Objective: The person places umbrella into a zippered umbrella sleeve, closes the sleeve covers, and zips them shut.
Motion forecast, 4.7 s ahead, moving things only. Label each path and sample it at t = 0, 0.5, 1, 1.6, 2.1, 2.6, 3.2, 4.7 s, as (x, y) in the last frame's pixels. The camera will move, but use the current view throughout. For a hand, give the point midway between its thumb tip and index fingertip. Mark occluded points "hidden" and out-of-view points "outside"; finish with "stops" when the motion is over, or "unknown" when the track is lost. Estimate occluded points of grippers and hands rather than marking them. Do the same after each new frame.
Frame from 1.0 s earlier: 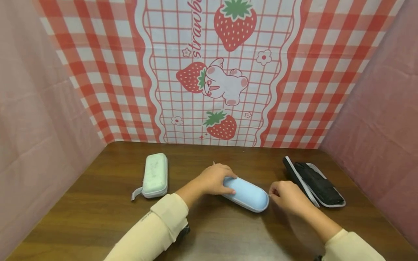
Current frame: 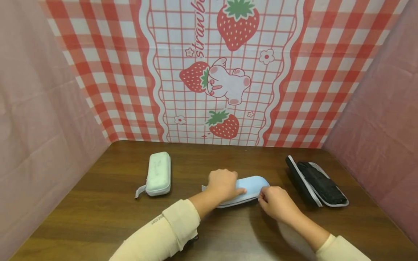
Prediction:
light blue zippered case: (240, 191) (236, 189) (239, 189) (240, 185) (239, 186) (246, 187) (223, 182) (200, 175)
left hand: (243, 186) (239, 183) (237, 173) (234, 171) (236, 172) (246, 174) (225, 168) (251, 182)
right hand: (264, 199) (239, 209) (241, 221) (241, 217) (251, 200) (263, 187) (263, 185) (320, 184)

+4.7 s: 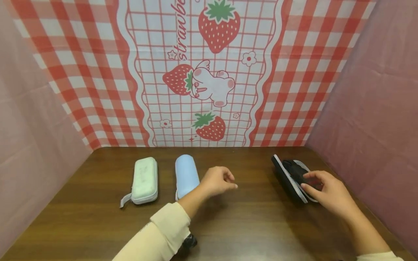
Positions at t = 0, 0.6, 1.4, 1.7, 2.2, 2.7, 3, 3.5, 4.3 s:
black zippered case with grey trim: (298, 181) (298, 181) (293, 181) (287, 182) (267, 183) (247, 182) stops
folded black umbrella: (302, 178) (302, 178) (301, 179) (296, 180) (288, 178) (267, 173) (253, 178) (249, 182) (252, 183)
left hand: (239, 183) (287, 184) (282, 181) (268, 179) (249, 177) (233, 178) (231, 181) (233, 182) (228, 175)
right hand: (305, 181) (324, 177) (304, 178) (300, 176) (293, 174) (272, 169) (258, 176) (252, 181) (261, 183)

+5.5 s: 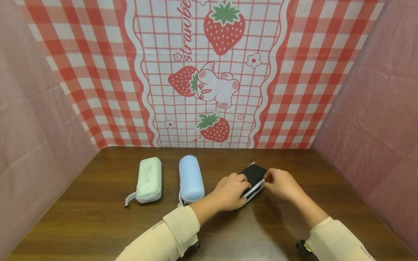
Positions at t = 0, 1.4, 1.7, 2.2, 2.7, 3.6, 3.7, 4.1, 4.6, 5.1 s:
left hand: (251, 192) (242, 177) (240, 179) (240, 176) (243, 175) (238, 175) (240, 176) (239, 178) (238, 179) (228, 187)
right hand: (268, 182) (256, 182) stops

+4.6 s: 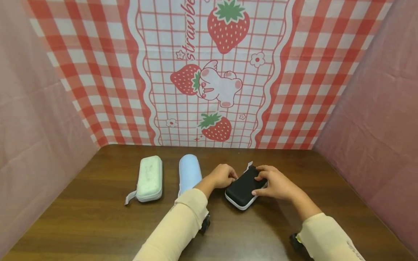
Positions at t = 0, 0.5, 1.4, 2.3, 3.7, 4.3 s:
left hand: (239, 179) (229, 187) (227, 199) (221, 193) (226, 164) (228, 164)
right hand: (257, 186) (257, 185) (249, 194) (249, 189) (244, 188) (243, 181)

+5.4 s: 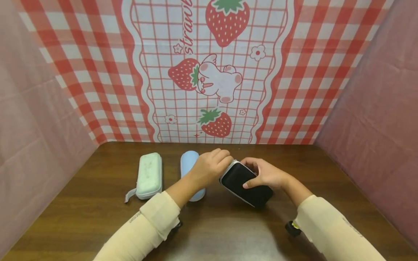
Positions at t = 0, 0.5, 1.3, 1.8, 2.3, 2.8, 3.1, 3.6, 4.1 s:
black zippered case with grey trim: (246, 185) (249, 185) (241, 187) (239, 188) (244, 187) (251, 186) (256, 183) (257, 166) (251, 159)
left hand: (232, 158) (245, 159) (250, 159) (245, 160) (228, 165) (232, 199) (227, 185) (225, 163) (231, 175)
right hand: (243, 176) (245, 169) (238, 174) (235, 175) (243, 168) (254, 168) (270, 164) (280, 150) (276, 149)

